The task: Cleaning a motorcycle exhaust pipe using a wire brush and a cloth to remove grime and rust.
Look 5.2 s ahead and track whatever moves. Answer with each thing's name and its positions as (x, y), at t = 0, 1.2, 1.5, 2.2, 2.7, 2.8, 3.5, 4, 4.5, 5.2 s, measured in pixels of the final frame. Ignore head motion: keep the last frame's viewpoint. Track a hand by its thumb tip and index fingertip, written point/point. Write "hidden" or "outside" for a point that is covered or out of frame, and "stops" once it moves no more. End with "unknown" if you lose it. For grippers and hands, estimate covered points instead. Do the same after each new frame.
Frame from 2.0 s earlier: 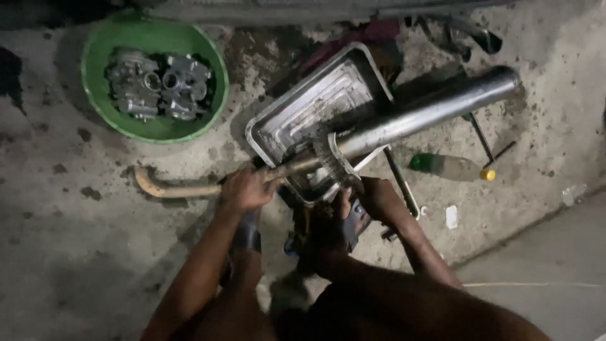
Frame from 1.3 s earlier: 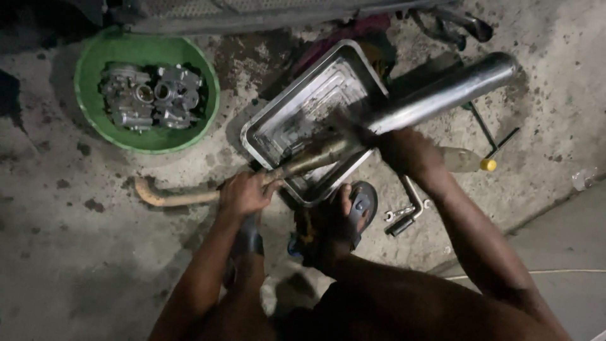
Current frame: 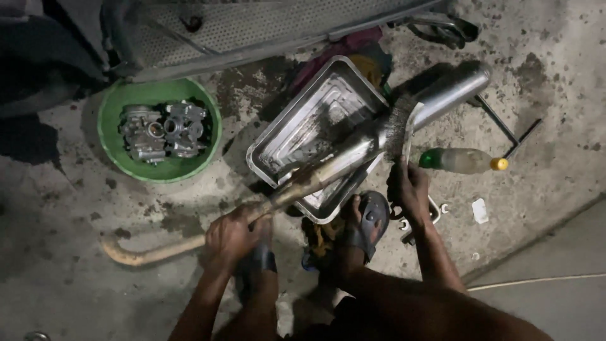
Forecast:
chrome motorcycle exhaust pipe: (327, 171) (318, 159) (320, 160) (321, 168) (320, 176) (326, 169) (324, 166) (320, 167) (310, 168) (318, 159)
wire brush with red handle: (404, 154) (369, 159) (370, 160) (339, 182) (325, 183) (309, 194) (353, 170) (338, 185) (338, 199) (401, 187)
left hand: (263, 223)/(249, 219) (268, 220)/(253, 217) (260, 220)/(248, 226) (259, 217)/(249, 221) (256, 214)/(250, 224) stops
right hand: (403, 158)/(392, 179) (370, 163)/(364, 182) (377, 162)/(365, 182) (346, 191)/(347, 210) (336, 191)/(343, 215) (320, 203)/(333, 217) (359, 174)/(360, 188) (342, 192)/(345, 211) (342, 207)/(347, 233) (403, 198)/(393, 212)

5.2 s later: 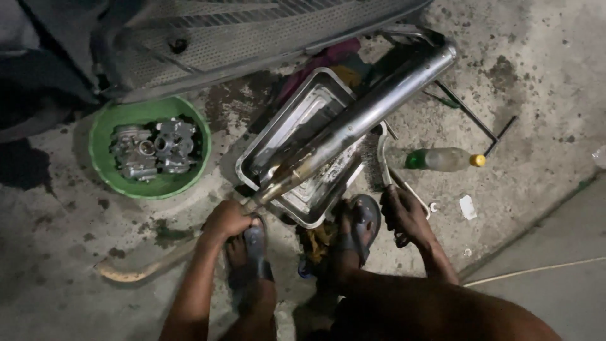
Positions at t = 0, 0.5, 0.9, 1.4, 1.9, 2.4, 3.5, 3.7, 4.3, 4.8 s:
chrome motorcycle exhaust pipe: (308, 159) (307, 161) (307, 164) (312, 162) (311, 169) (312, 169) (317, 166) (312, 170) (315, 170) (317, 178)
wire brush with red handle: (385, 175) (373, 164) (358, 166) (351, 164) stops
dirty yellow cloth: (317, 242) (317, 242) (317, 242) (315, 255) (315, 190) (286, 167) (272, 186) (290, 179) (300, 162) (322, 159)
left hand: (247, 217)/(239, 225) (249, 227)/(243, 225) (253, 220)/(245, 224) (257, 218)/(248, 228) (256, 218)/(250, 225) (260, 217)/(255, 226) (262, 225)/(250, 233) (261, 222)/(250, 235) (261, 223)/(255, 233) (265, 227)/(254, 234)
right hand: (391, 188)/(383, 204) (367, 171)/(376, 165) (360, 177)/(361, 190) (333, 252)/(340, 255) (359, 195)/(358, 195) (295, 204)/(296, 195) (284, 199)/(276, 195) (307, 187)/(300, 182) (314, 173)/(305, 167) (326, 163)/(336, 163)

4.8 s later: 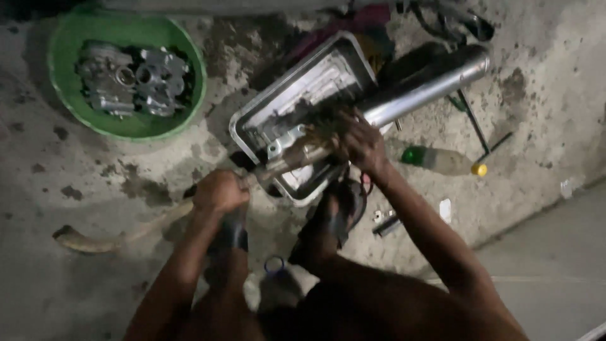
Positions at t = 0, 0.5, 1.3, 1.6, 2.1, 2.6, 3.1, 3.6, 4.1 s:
chrome motorcycle exhaust pipe: (311, 150) (308, 147) (308, 144) (312, 143) (314, 143) (312, 146) (317, 140) stops
dirty yellow cloth: (331, 133) (395, 147) (337, 106) (319, 174) (374, 121) (336, 116) (319, 140) (405, 109) (311, 142)
left hand: (246, 190)/(230, 195) (246, 187)/(230, 190) (246, 184)/(231, 181) (250, 193)/(240, 189) (248, 192)/(238, 197) (240, 194)/(236, 195) (247, 188)/(245, 188) (251, 189)/(239, 184) (249, 192)/(233, 191)
right hand: (330, 137)/(341, 139) (423, 126)/(421, 138) (356, 121)/(362, 102) (323, 194)/(328, 183) (379, 128)/(380, 122) (352, 126)/(354, 113) (331, 149)/(337, 140) (418, 93)/(424, 97) (317, 149)/(322, 142)

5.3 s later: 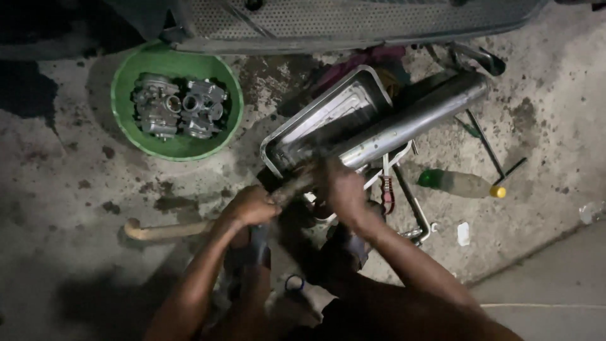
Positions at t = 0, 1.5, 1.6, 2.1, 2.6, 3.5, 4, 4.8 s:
dirty yellow cloth: (314, 172) (288, 189) (291, 185) (330, 181) (303, 211) (378, 169) (342, 174) (359, 169)
left hand: (275, 209)/(262, 221) (277, 209)/(260, 215) (278, 211)/(259, 216) (273, 204)/(257, 213) (260, 203)/(249, 207) (259, 200)/(247, 193) (229, 196)/(232, 202) (259, 197)/(249, 196)
right hand: (331, 181)/(328, 170) (310, 186)/(308, 189) (317, 199)/(317, 197) (343, 186)/(347, 182) (324, 212)/(323, 207) (393, 161)/(396, 169) (351, 186)/(349, 174) (363, 176)/(353, 165)

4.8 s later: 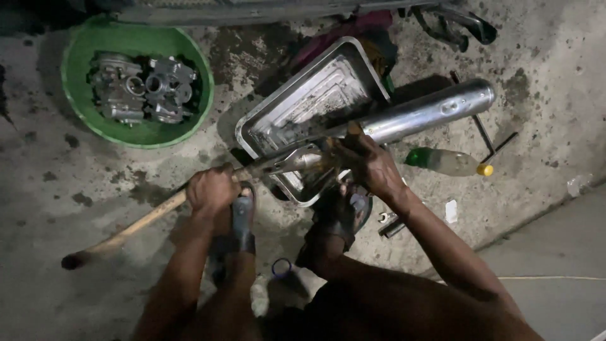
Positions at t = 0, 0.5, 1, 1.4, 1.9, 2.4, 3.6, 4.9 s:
chrome motorcycle exhaust pipe: (308, 153) (311, 154) (314, 152) (309, 153) (310, 156) (310, 149) (312, 146) (316, 142)
dirty yellow cloth: (341, 152) (338, 153) (245, 173) (288, 150) (277, 165) (374, 131) (315, 141) (301, 139)
left hand: (238, 182)/(228, 180) (238, 176)/(232, 175) (236, 170)/(219, 165) (245, 178)/(231, 181) (241, 170)/(229, 178) (238, 174)/(230, 178) (239, 183)/(229, 184) (248, 191)/(234, 187)
right hand: (346, 159)/(335, 147) (349, 151)/(342, 144) (263, 174)/(259, 169) (290, 153)/(297, 151) (294, 173)/(284, 159) (384, 144)/(382, 137) (340, 155)/(333, 144) (312, 168)/(313, 154)

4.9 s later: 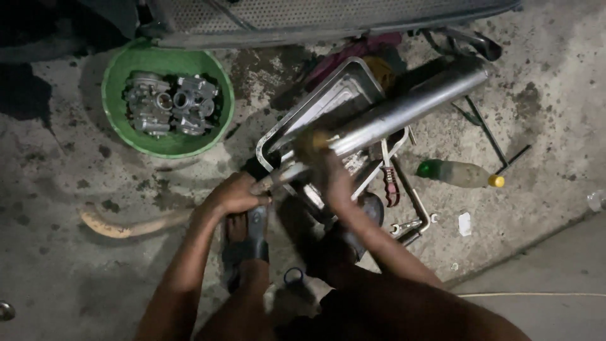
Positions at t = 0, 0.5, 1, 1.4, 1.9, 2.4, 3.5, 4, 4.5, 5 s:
chrome motorcycle exhaust pipe: (327, 152) (324, 156) (321, 157) (321, 159) (312, 167) (311, 172) (307, 167) (308, 167) (318, 159) (313, 164)
dirty yellow cloth: (312, 150) (420, 111) (305, 166) (289, 172) (416, 136) (357, 145) (378, 149) (320, 151) (288, 164) (333, 147)
left hand: (263, 199)/(250, 196) (266, 197)/(254, 195) (266, 202)/(260, 198) (263, 205)/(253, 205) (242, 212)/(229, 213) (235, 212)/(226, 215) (236, 205)/(223, 213) (243, 203)/(231, 214) (251, 203)/(234, 211) (254, 203)/(235, 204)
right hand: (324, 178)/(324, 164) (423, 111)/(429, 119) (315, 173)/(317, 168) (310, 183)/(310, 175) (428, 138)/(427, 136) (362, 144)/(363, 144) (378, 158)/(383, 149) (315, 175)/(322, 155) (293, 179)/(290, 168) (338, 161)/(333, 156)

